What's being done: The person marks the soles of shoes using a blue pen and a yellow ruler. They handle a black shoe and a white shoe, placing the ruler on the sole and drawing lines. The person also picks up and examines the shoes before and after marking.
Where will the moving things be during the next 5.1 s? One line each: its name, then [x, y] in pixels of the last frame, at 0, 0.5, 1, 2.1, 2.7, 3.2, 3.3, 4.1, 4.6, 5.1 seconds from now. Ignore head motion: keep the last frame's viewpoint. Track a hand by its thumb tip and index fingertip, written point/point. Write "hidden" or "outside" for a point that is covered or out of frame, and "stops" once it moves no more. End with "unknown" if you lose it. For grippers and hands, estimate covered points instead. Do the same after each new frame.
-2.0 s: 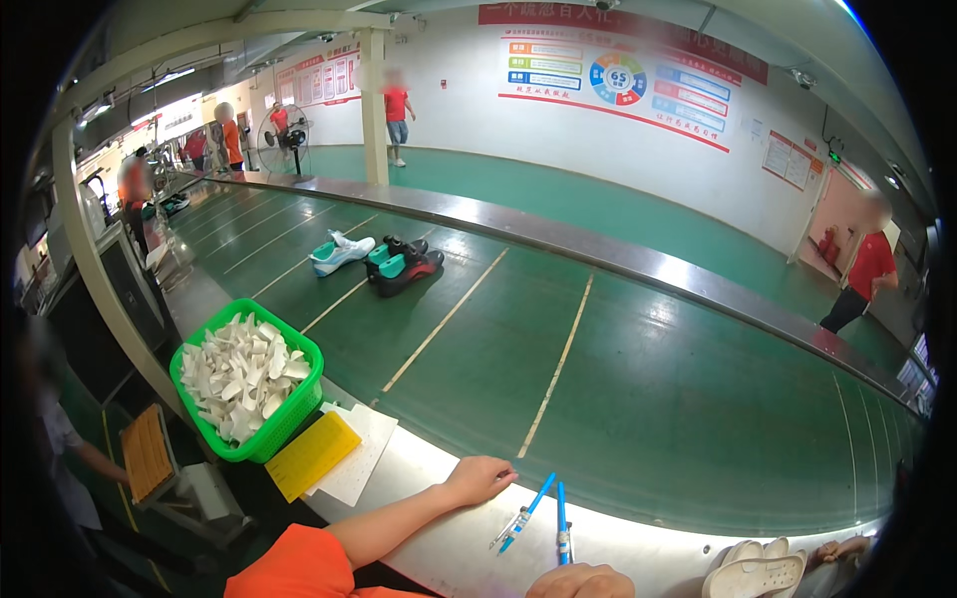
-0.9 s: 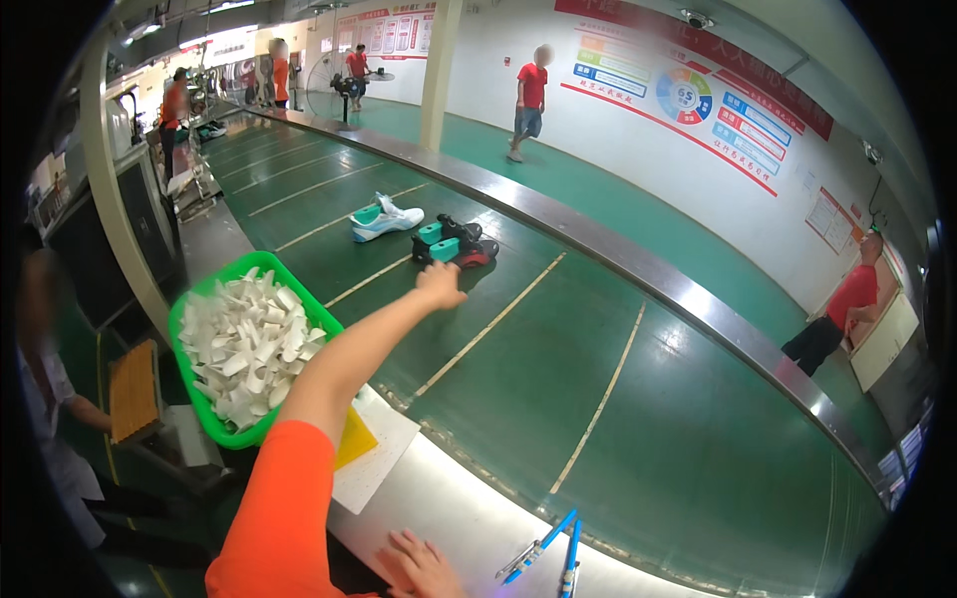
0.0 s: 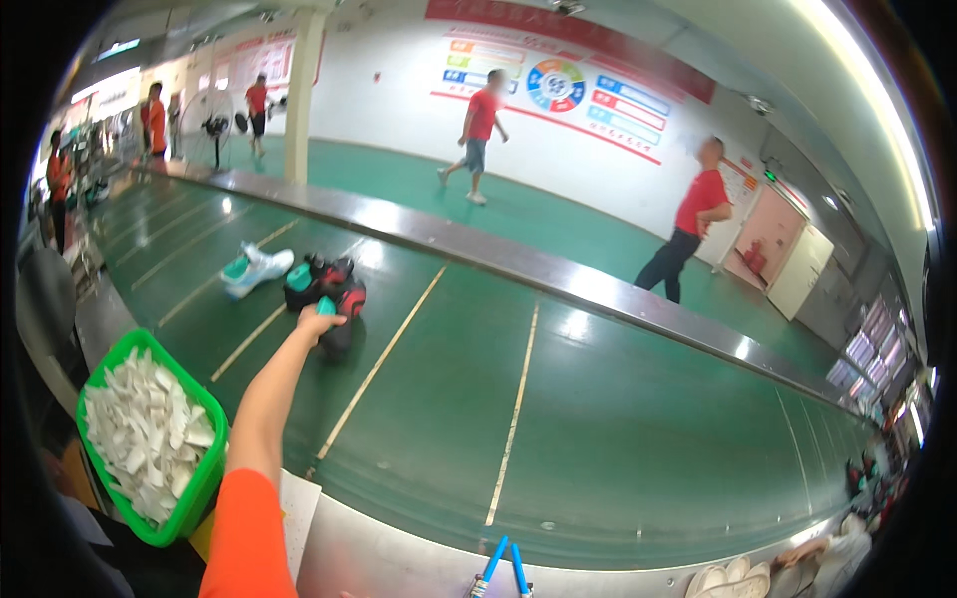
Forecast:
black and red shoe: [339, 311] [249, 370] [168, 433] stops
left hand: [342, 323]/[332, 312] [213, 375]/[230, 381] [150, 461]/[124, 414] unknown

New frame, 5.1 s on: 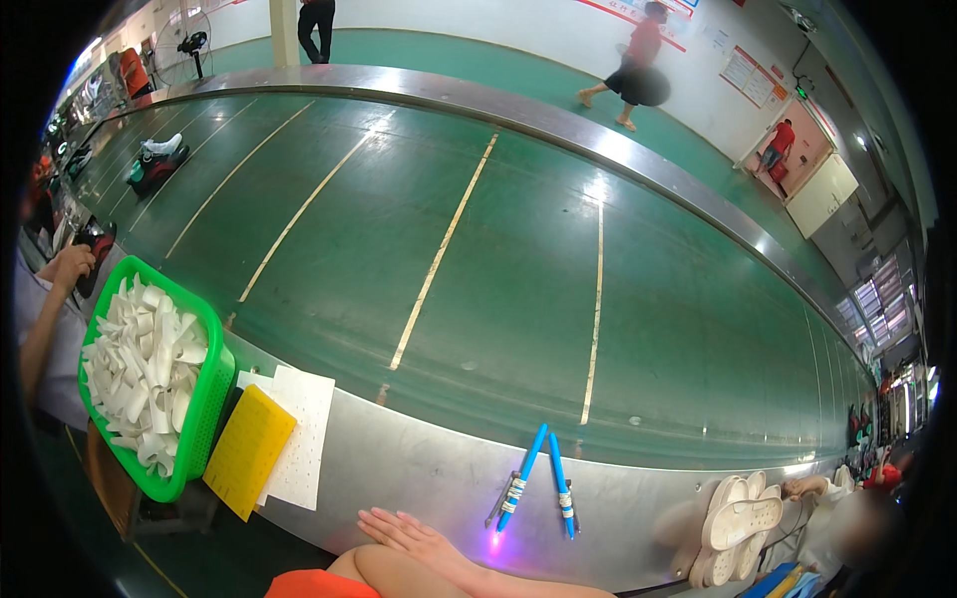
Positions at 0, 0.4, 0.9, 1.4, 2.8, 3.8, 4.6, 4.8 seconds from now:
left hand: [380, 554]/[474, 500] [373, 554]/[475, 500] [366, 551]/[476, 496] [360, 553]/[478, 499] outside unknown

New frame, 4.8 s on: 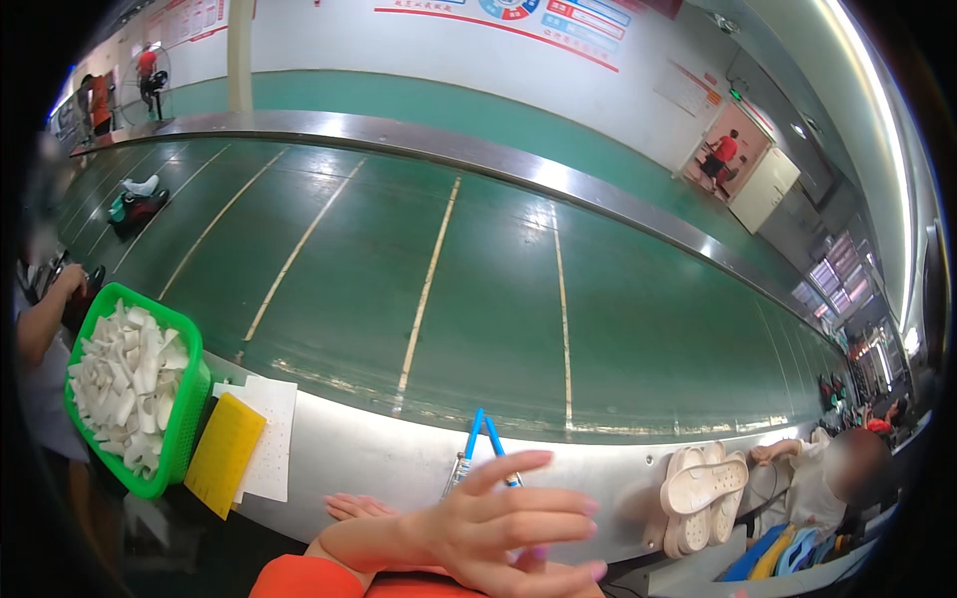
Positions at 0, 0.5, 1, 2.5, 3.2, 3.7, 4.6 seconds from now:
left hand: [555, 545]/[576, 554] outside outside outside outside/[455, 594] [539, 509]/[526, 506] [575, 517]/[558, 515]
right hand: [342, 541]/[320, 501] [353, 543]/[327, 510] [360, 530]/[335, 505] [364, 524]/[338, 504] [360, 530]/[335, 507] [358, 539]/[334, 507] unknown

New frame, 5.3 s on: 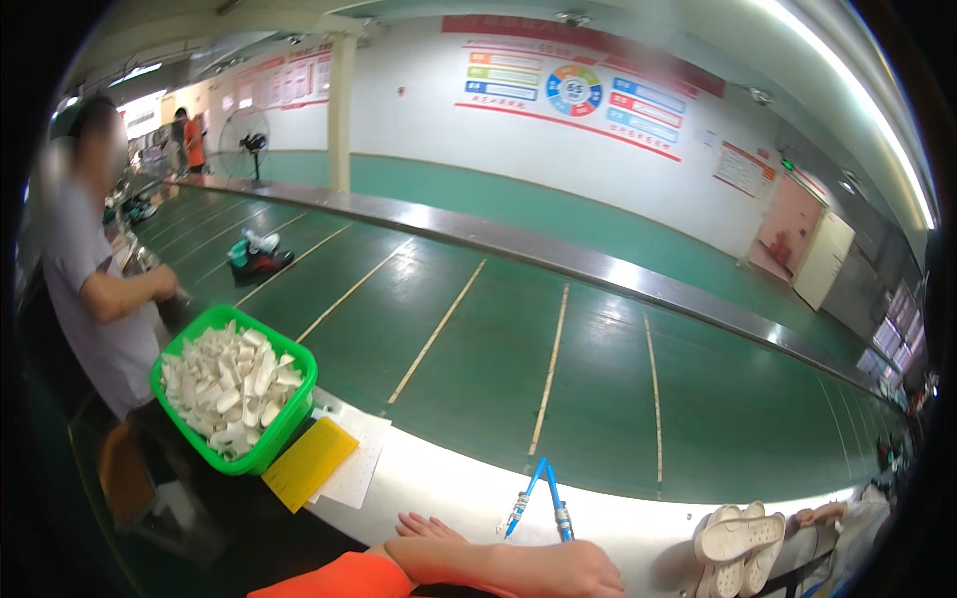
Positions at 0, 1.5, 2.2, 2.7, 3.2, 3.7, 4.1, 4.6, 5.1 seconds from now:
left hand: outside [520, 492]/[529, 466] [520, 492]/[529, 463] [520, 487]/[536, 469] [514, 484]/[534, 471] [514, 484]/[536, 471] [517, 477]/[524, 465] [517, 520]/[499, 501] [507, 522]/[497, 511]
right hand: [412, 562]/[399, 526] [548, 484]/[556, 470] [551, 483]/[555, 470] [554, 480]/[555, 468] [553, 480]/[556, 469] [552, 483]/[554, 469] [549, 486]/[555, 468] [572, 479]/[591, 460] [578, 479]/[590, 464]

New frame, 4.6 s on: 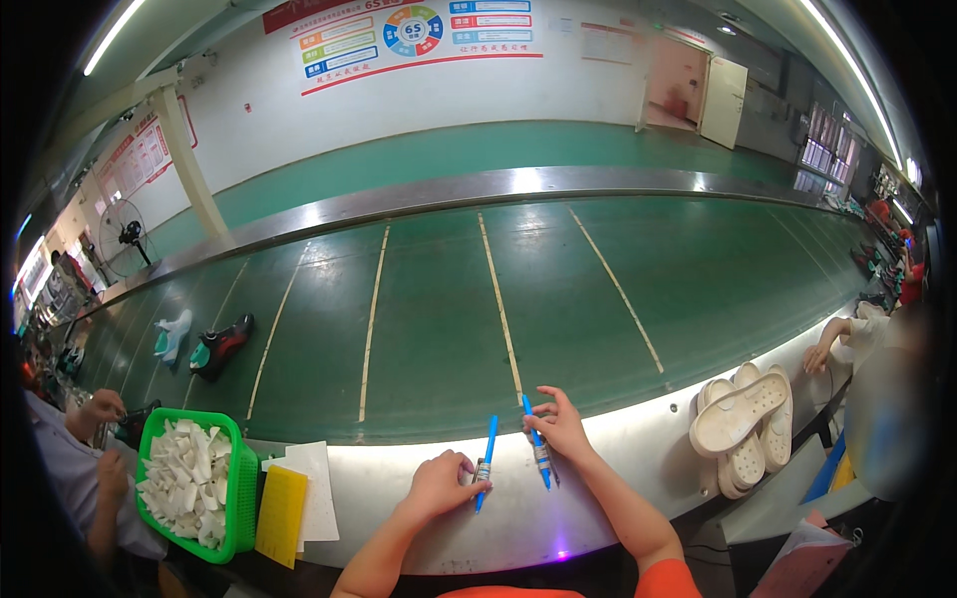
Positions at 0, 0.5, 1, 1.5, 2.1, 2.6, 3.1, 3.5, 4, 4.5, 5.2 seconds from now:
black and red shoe: [221, 347] [221, 347] [221, 347] [221, 347] [221, 347] [221, 347] [221, 347] [250, 335] [277, 347] [419, 379] [427, 383]
blue pen with taped metal guide: [486, 463] [497, 468] [501, 443] [526, 441] [526, 436] [531, 431] [530, 439] [538, 441] [511, 436] [512, 431] [524, 417]
blue pen with taped metal guide: [537, 443] [537, 444] [522, 455] [539, 439] [540, 436] [544, 431] [542, 441] [550, 444] [522, 440] [522, 436] [534, 423]
left hand: [490, 486]/[465, 473] [482, 492]/[467, 484] [496, 458]/[498, 449] [530, 468]/[531, 448] [526, 466]/[520, 436] [432, 399]/[424, 381] [232, 384]/[201, 354] [254, 366]/[234, 353] [285, 355]/[276, 355] [404, 409]/[383, 381] [414, 399]/[399, 378]
right hand: [528, 419]/[540, 390] [534, 416]/[542, 394] [533, 417]/[541, 395] [541, 414]/[541, 400] [518, 447]/[519, 436] [524, 434]/[521, 435] [518, 443]/[515, 446] [524, 446]/[523, 446] [501, 444]/[496, 442] [505, 435]/[497, 434] [522, 411]/[510, 408]

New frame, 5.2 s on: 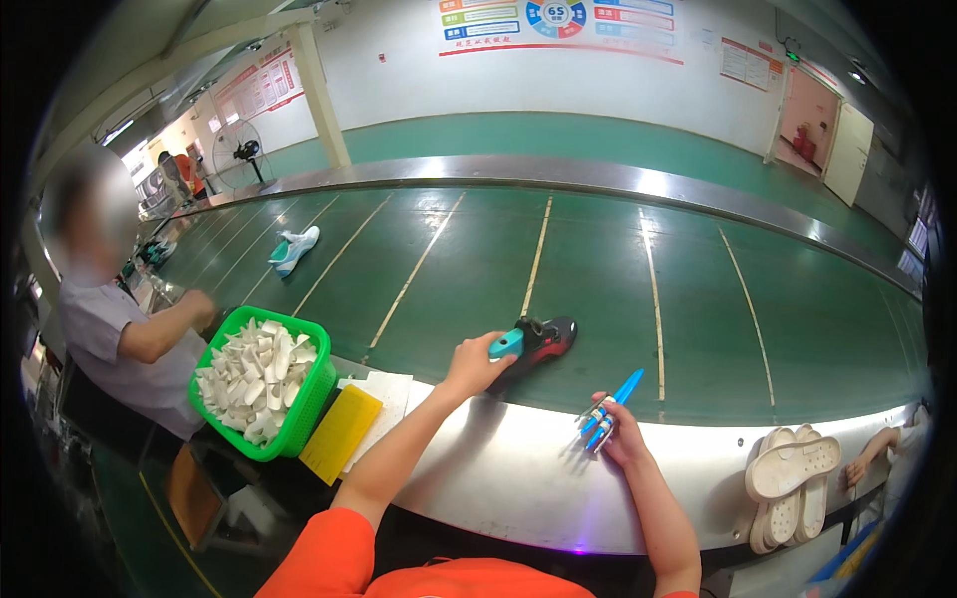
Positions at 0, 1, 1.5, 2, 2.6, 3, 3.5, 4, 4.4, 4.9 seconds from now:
black and red shoe: [534, 347] [557, 432] stops
blue pen with taped metal guide: [609, 407] [699, 420] [647, 537] [556, 471] [581, 492] [529, 518] [529, 459] stops
blue pen with taped metal guide: [615, 416] [698, 439] [654, 552] [567, 481] [597, 500] [522, 515] [483, 475] [516, 491] [539, 500] [536, 508]
yellow ruler card: [341, 434] [341, 427] [462, 484] [466, 496] [471, 498] stops
left hand: [514, 360]/[504, 336] [360, 447]/[345, 418] [444, 503]/[459, 489] [477, 543]/[479, 512] [480, 546]/[475, 519] [474, 545]/[482, 538] [455, 514]/[462, 505] [474, 524]/[488, 520] [465, 556]/[459, 561] [469, 518]/[458, 493]
right hand: [608, 400]/[597, 395] [702, 412]/[694, 411] [647, 530]/[650, 521] [558, 465]/[558, 461] [578, 491]/[584, 484] [507, 532]/[512, 496] [532, 485]/[538, 445] [489, 509]/[487, 497] [510, 496]/[521, 498] [508, 506]/[517, 503]

